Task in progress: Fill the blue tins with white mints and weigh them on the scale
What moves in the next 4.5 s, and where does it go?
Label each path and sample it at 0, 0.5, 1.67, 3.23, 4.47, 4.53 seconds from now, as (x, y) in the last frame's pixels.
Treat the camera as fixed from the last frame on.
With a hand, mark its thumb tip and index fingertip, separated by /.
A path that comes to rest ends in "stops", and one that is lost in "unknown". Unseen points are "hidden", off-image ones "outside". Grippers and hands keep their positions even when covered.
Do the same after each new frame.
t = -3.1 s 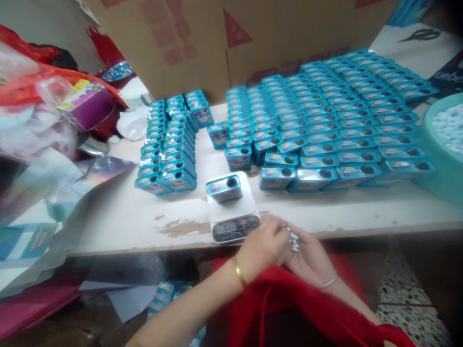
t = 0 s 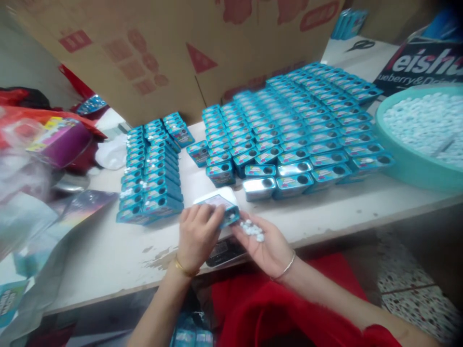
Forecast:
blue mint tin: (219, 210) (213, 208) (222, 212) (195, 141) stops
blue mint tin: (181, 133) (181, 133) (181, 133) (162, 124) (208, 208) (208, 208)
handful of white mints: (252, 229) (252, 232) hidden (272, 233) stops
left hand: (222, 220)/(225, 208) (218, 223)/(223, 212) (229, 217)/(225, 209) (163, 123)/(159, 125) unknown
right hand: (248, 216)/(241, 212) (246, 216)/(239, 213) (231, 200)/(226, 203) (264, 222)/(262, 223) stops

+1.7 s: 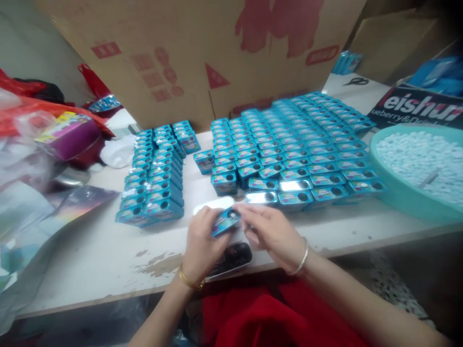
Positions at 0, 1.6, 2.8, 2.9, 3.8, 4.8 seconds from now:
blue mint tin: (225, 221) (203, 149) stops
blue mint tin: (189, 142) (176, 130) (211, 215) (211, 215) (211, 215) (197, 164)
handful of white mints: hidden (271, 246) (272, 246) (271, 246) (263, 262) (277, 252)
left hand: (232, 226)/(229, 217) (178, 130)/(174, 131) unknown
right hand: (239, 209)/(233, 211) (264, 235)/(262, 236) (263, 235)/(260, 236) (263, 235)/(260, 237) (256, 246)/(249, 246) (267, 240)/(265, 239)

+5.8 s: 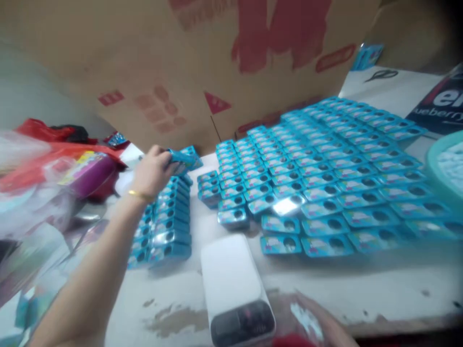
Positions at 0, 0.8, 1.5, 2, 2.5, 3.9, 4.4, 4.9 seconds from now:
blue mint tin: (181, 159) (222, 279) (222, 279) (222, 279) (233, 295) (216, 280) (222, 282) (222, 282)
handful of white mints: hidden outside outside (285, 338) (272, 317) (279, 318) (307, 334) (314, 334)
left hand: (180, 166)/(176, 168) outside outside (232, 314)/(189, 281) (233, 313)/(248, 304) (226, 291)/(213, 269) (198, 298)/(185, 265) (167, 300)/(162, 283)

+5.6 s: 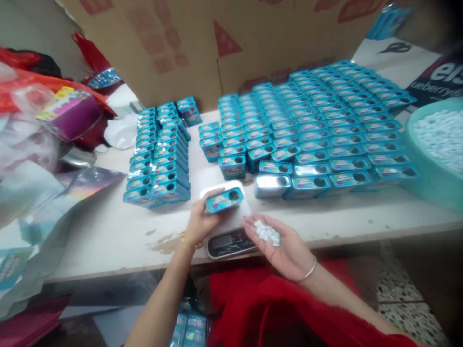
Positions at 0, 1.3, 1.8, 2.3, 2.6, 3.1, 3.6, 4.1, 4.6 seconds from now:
blue mint tin: (224, 201) (206, 153) stops
blue mint tin: (190, 112) (190, 112) (185, 108) (179, 103) (224, 193) (220, 200) stops
handful of white mints: (267, 233) (269, 227) (276, 224) (281, 222) (289, 236) (291, 257) (287, 255) (266, 242) (255, 239)
left hand: (229, 212)/(225, 190) (204, 163)/(197, 147) (188, 109)/(187, 103) (182, 111)/(177, 109) (226, 195)/(223, 188) (209, 207)/(209, 192) (185, 210)/(182, 201) (217, 199)/(217, 203) (249, 222)/(251, 220)

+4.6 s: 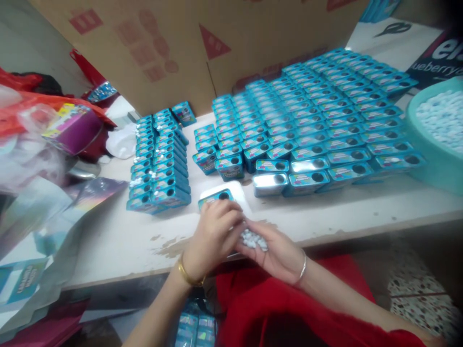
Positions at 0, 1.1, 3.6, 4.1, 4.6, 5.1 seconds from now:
blue mint tin: (216, 201) (216, 201) (188, 114) (204, 123) stops
blue mint tin: (184, 114) (184, 114) (184, 114) (181, 116) (169, 113) (225, 201)
handful of white mints: (253, 240) (298, 267) hidden hidden hidden (292, 254)
left hand: (246, 224)/(248, 222) (290, 257)/(285, 256) (193, 116)/(190, 105) (185, 113)/(182, 107) (175, 114)/(164, 110) (238, 213)/(238, 193)
right hand: (245, 220)/(239, 220) (287, 248)/(283, 250) unknown

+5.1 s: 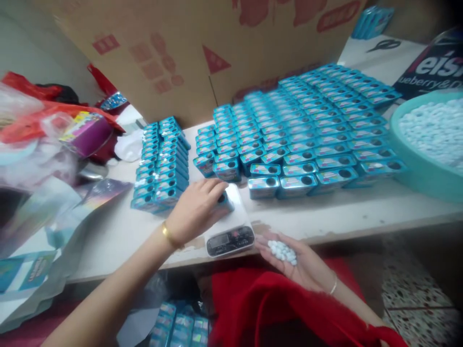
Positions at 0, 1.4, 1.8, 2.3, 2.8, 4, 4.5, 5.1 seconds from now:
blue mint tin: (221, 200) (219, 202) (219, 202) (219, 202) (219, 202) (190, 151) (203, 118) (201, 123)
handful of white mints: (282, 252) (262, 234) (264, 237) hidden hidden hidden hidden (287, 236)
left hand: (231, 211)/(231, 193) (220, 198)/(222, 198) (218, 198)/(221, 198) (295, 265)/(293, 268) (287, 262)/(286, 260) (186, 158)/(189, 143) (203, 123)/(205, 116) (173, 198)/(171, 194)
right hand: (276, 236)/(264, 236) (257, 221)/(246, 218) (258, 224)/(248, 221) unknown

